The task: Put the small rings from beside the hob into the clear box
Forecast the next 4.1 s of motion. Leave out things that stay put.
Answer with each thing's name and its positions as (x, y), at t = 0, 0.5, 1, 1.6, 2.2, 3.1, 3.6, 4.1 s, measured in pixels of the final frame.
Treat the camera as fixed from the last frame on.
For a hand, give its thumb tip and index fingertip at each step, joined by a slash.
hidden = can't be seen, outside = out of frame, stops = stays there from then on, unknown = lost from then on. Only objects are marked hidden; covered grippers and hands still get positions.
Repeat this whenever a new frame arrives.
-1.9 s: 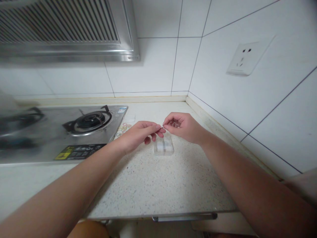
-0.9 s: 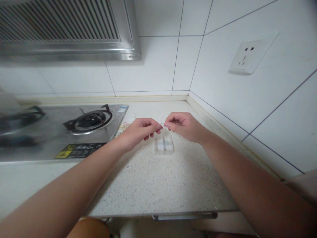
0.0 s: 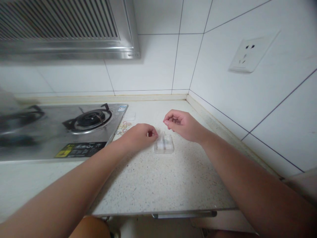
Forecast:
left hand: (157, 136)/(157, 139) (157, 135)/(156, 138) (148, 124)/(147, 126) (123, 120)/(123, 121) (123, 123)/(124, 124) (125, 125)/(123, 126) (146, 120)/(145, 121) (158, 128)/(157, 130)
right hand: (164, 123)/(165, 124) (165, 123)/(165, 125) (165, 123)/(165, 125) (166, 123)/(166, 125) (165, 125)/(165, 127) (165, 126)/(165, 128) (164, 124)/(163, 124) (162, 129)/(162, 129)

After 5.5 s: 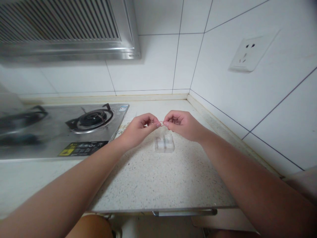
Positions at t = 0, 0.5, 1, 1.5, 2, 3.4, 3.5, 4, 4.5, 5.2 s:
small red-pink ring: (161, 124) (159, 125) (158, 124) (157, 123) (155, 121) (160, 120) (160, 121) (160, 124) (157, 124) (161, 124)

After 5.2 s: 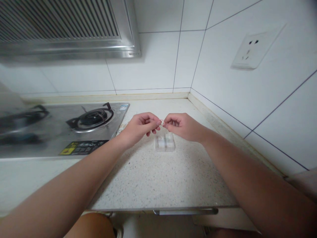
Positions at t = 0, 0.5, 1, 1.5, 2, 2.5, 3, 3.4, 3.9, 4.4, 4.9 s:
small red-pink ring: (162, 123) (160, 121) (158, 121) (159, 120) (158, 121) (157, 121) (161, 120) (162, 119) (161, 121) (161, 132) (159, 137)
left hand: (163, 123)/(159, 124) (162, 122)/(159, 124) (162, 122)/(158, 122) (161, 122)/(158, 121) (161, 120)/(160, 121) (161, 120)/(162, 121) (161, 120)/(160, 121) (160, 120)/(159, 121) (159, 120)/(159, 117) (160, 130)/(161, 131) (160, 136)/(161, 136)

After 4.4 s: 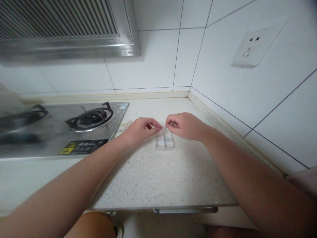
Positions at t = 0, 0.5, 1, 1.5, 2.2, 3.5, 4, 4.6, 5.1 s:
small red-pink ring: (161, 131) (159, 136) stops
left hand: (160, 129)/(161, 130) (160, 135)/(161, 135) (142, 117)/(142, 117) (129, 118)/(128, 118) (131, 123)/(128, 124) (149, 118)/(148, 122) (161, 123)/(160, 127) stops

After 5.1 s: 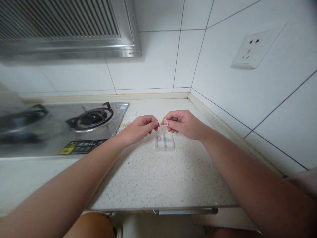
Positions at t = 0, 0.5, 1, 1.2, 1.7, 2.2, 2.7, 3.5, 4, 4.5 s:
left hand: (159, 123)/(158, 128) (161, 127)/(159, 133) (161, 127)/(159, 133) (161, 127)/(159, 133) (161, 128)/(159, 134) (161, 128)/(160, 134) (161, 129)/(159, 134) (161, 129)/(161, 135) (161, 129)/(159, 135) (159, 128)/(157, 133)

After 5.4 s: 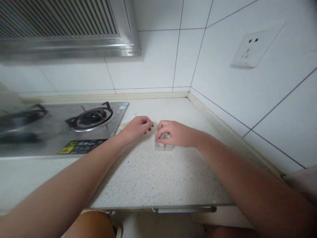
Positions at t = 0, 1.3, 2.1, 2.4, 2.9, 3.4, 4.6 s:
left hand: (153, 124)/(152, 128) (131, 123)/(129, 124) (132, 124)/(128, 125) (131, 122)/(128, 124) (132, 123)/(129, 124) (133, 123)/(132, 124) (159, 124)/(157, 123)
right hand: (159, 142)/(157, 142) (166, 130)/(165, 132) (165, 131)/(165, 133) (166, 131)/(165, 133) (167, 131)/(166, 134) (166, 132)/(166, 134) (167, 128)/(165, 129)

